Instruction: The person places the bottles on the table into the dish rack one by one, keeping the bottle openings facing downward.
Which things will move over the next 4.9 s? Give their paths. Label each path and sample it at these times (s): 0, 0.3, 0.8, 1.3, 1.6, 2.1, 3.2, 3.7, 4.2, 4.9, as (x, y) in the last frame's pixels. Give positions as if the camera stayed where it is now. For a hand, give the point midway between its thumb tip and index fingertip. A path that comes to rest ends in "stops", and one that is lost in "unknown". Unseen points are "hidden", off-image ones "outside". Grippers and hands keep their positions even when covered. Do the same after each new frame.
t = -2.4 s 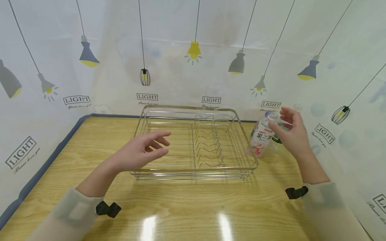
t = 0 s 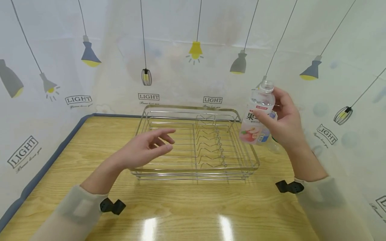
pink and white peach tea bottle: (257, 115) (237, 116) (209, 123) (196, 131) (194, 132) (181, 129) (181, 129) (186, 129) (187, 134) (186, 139)
left hand: (176, 138) (180, 135) (188, 129) (195, 124) (193, 126) (178, 124) (178, 131) (171, 124) (174, 131) (180, 139)
right hand: (256, 101) (237, 102) (208, 110) (196, 116) (195, 117) (201, 121) (199, 136) (203, 134) (204, 135) (202, 138)

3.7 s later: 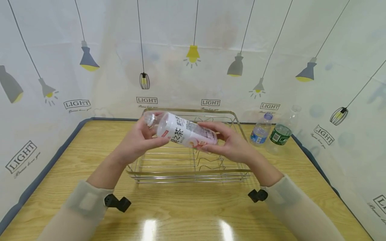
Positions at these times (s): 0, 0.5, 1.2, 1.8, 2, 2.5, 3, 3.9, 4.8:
pink and white peach tea bottle: (183, 131) (184, 136) (183, 141) (182, 139) (182, 139) (181, 134) (183, 127) (175, 121) (185, 127)
left hand: (169, 127) (172, 133) (178, 141) (181, 139) (181, 138) (180, 135) (179, 129) (174, 123) (182, 125)
right hand: (201, 136) (202, 137) (200, 140) (200, 137) (200, 136) (203, 124) (207, 121) (201, 123) (193, 121)

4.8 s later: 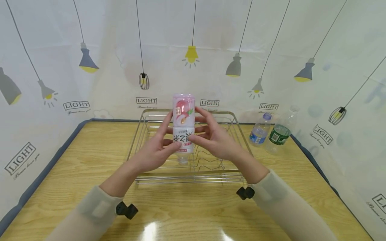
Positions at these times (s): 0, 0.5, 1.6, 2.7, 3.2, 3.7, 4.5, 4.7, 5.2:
pink and white peach tea bottle: (184, 127) (186, 128) (187, 128) (191, 115) (187, 108) (184, 98) (167, 86) (163, 89) (156, 92)
left hand: (181, 126) (182, 128) (176, 127) (137, 137) (135, 149) (135, 154) stops
right hand: (192, 122) (192, 122) (193, 122) (196, 110) (193, 103) (189, 95) (173, 85) (169, 87) (162, 90)

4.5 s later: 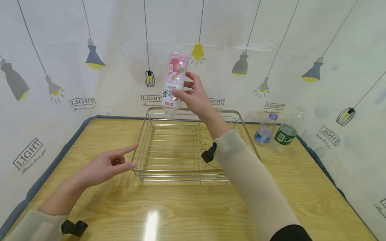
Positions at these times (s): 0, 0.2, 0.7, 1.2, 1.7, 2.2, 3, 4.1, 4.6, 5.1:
pink and white peach tea bottle: (174, 84) (170, 87) (161, 90) (160, 96) (155, 104) (156, 108) (156, 113) stops
right hand: (179, 83) (175, 85) (168, 88) (167, 91) (162, 99) (164, 103) (163, 107) (164, 111) (164, 110) (173, 96)

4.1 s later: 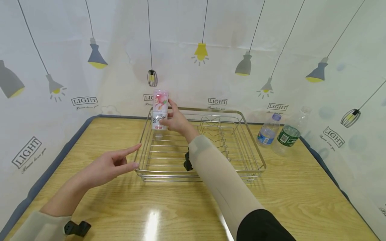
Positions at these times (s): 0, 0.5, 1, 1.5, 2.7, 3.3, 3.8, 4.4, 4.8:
right hand: (166, 110) (167, 109) (175, 96) (179, 91) (238, 126) (286, 126) (304, 125) (296, 124) (292, 124)

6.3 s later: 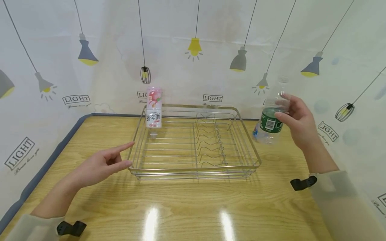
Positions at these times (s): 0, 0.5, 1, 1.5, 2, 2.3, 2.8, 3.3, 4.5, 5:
clear bottle with green label: (273, 114) (255, 114) (228, 121) (211, 126) (203, 131) (203, 133) (200, 133) (192, 130) (191, 131) (190, 135)
left hand: (137, 151) (140, 144) (161, 136) (185, 124) (190, 118) (191, 119) (185, 124) (170, 126) (171, 128) (184, 136)
right hand: (274, 105) (255, 105) (227, 112) (210, 116) (201, 124) (198, 126) (203, 125) (215, 126) stops

